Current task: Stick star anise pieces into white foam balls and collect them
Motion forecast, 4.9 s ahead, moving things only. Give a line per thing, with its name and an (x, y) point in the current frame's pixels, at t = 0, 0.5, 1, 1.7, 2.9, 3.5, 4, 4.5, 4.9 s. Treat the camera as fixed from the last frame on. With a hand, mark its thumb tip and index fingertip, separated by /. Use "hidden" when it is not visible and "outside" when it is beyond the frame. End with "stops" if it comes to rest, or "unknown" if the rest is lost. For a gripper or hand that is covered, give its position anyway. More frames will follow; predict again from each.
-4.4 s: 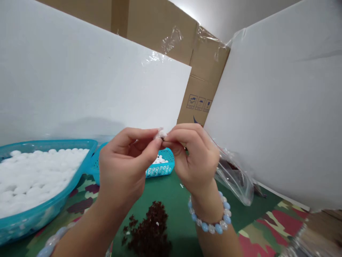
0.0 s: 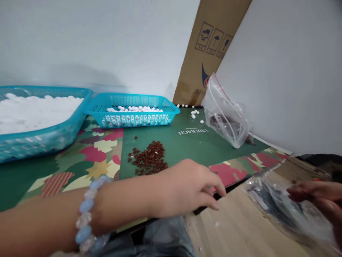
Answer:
pile of star anise pieces: (149, 158) (149, 158) (149, 158) (149, 158) (149, 158) (149, 158) (149, 158) (148, 167) (148, 169)
left hand: (209, 196)/(213, 197) (157, 152)/(158, 155) (157, 151)/(156, 156) (157, 152)/(156, 158) (155, 146)/(151, 141) (230, 224)/(245, 228) (127, 156)/(129, 144) (126, 205)/(141, 149) (138, 174)/(140, 144)

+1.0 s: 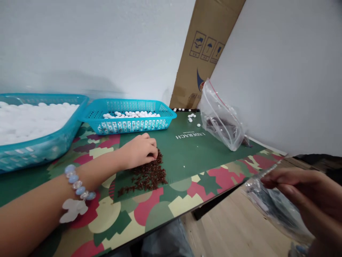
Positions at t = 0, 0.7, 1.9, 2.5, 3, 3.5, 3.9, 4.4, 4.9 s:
left hand: (155, 158)/(154, 162) (155, 159)/(154, 164) (153, 153)/(149, 147) (230, 235)/(246, 238) (124, 164)/(126, 151) (123, 216)/(139, 156) (135, 183)/(138, 151) (127, 152)/(130, 151) (126, 154)/(130, 151)
right hand: (277, 184)/(272, 184) (275, 183)/(271, 185) (265, 184)/(262, 185) unknown

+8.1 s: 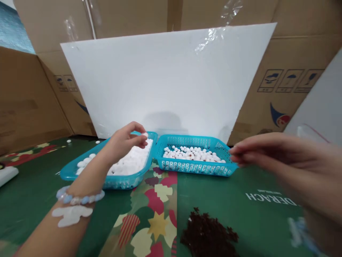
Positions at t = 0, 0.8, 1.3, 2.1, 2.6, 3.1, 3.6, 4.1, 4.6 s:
white foam ball: (145, 136) (189, 159) (190, 163) (195, 167) (191, 170) hidden hidden hidden hidden
brown star anise piece: hidden (197, 161) (198, 165) (200, 169) (197, 170) hidden hidden hidden hidden
left hand: (145, 136)/(144, 135) (188, 159)/(189, 155) (191, 166)/(196, 162) (194, 168)/(193, 173) (191, 174)/(191, 174) (123, 135)/(120, 140) (110, 147)/(103, 150) (103, 152)/(98, 151) (94, 151)/(83, 158)

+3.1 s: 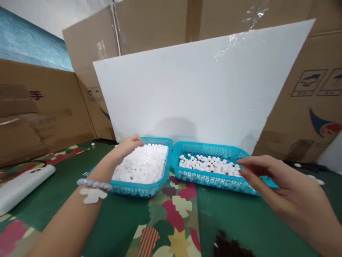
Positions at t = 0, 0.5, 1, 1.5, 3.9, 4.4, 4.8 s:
white foam ball: hidden hidden hidden hidden hidden (169, 166) (174, 172)
handful of white foam balls: hidden hidden hidden hidden hidden (174, 165) (178, 172)
left hand: (143, 140)/(140, 146) (130, 151)/(124, 153) (124, 156)/(120, 155) (117, 155)/(108, 161) unknown
right hand: (241, 168)/(236, 167) (176, 183)/(166, 189) (147, 187)/(136, 181) (147, 173)/(139, 172) (216, 217)/(211, 226) (219, 237)/(219, 244) (216, 220)/(216, 226)

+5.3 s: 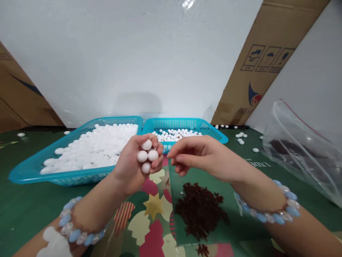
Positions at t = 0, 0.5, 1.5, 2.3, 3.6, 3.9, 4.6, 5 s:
white foam ball: (142, 156) (146, 158) (150, 163) (152, 170) hidden (148, 171) (145, 182) (144, 190)
handful of white foam balls: (149, 156) (152, 157) (153, 159) (152, 155) (157, 157) (149, 150) (147, 152) (145, 154)
brown star anise piece: (168, 157) (169, 158) hidden (156, 173) hidden (155, 174) (150, 186) (143, 209)
left hand: (151, 140)/(155, 146) (153, 140)/(157, 147) (147, 143)/(156, 151) (154, 146)/(158, 160) (154, 146)/(160, 159) (148, 143)/(154, 154) (146, 141)/(153, 156) (145, 141)/(152, 158)
right hand: (174, 159)/(169, 161) (176, 163)/(172, 163) (160, 162)/(156, 166) (161, 166)/(159, 173) (165, 170)/(152, 177) (160, 168)/(149, 174) (153, 181)/(135, 181) (151, 196)/(137, 192)

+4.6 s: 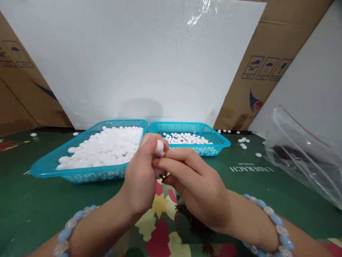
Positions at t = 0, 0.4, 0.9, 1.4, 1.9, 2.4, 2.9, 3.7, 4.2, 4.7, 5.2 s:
white foam ball: (159, 173) (158, 178) (162, 186) (166, 184) hidden (168, 167) (185, 152) (175, 178) (180, 165) (174, 172) (169, 166)
handful of white foam balls: (159, 148) (157, 149) (160, 156) (158, 155) (163, 165) (165, 150) (167, 180) (160, 197) (178, 185) stops
brown star anise piece: (162, 176) (159, 193) (160, 201) (169, 193) hidden (174, 170) (190, 150) (177, 173) (182, 162) (175, 168) hidden
left hand: (158, 138)/(165, 152) (158, 138)/(165, 152) (155, 140)/(163, 157) (152, 137)/(162, 154) (156, 145)/(164, 159) (157, 133)/(160, 148) (176, 183)/(169, 186) (162, 205)/(170, 174) (169, 189)/(166, 174) (177, 172)/(176, 168) (170, 168)/(169, 164)
right hand: (166, 172)/(150, 172) (165, 183)/(153, 179) (165, 200)/(153, 193) (174, 192)/(168, 209) unknown

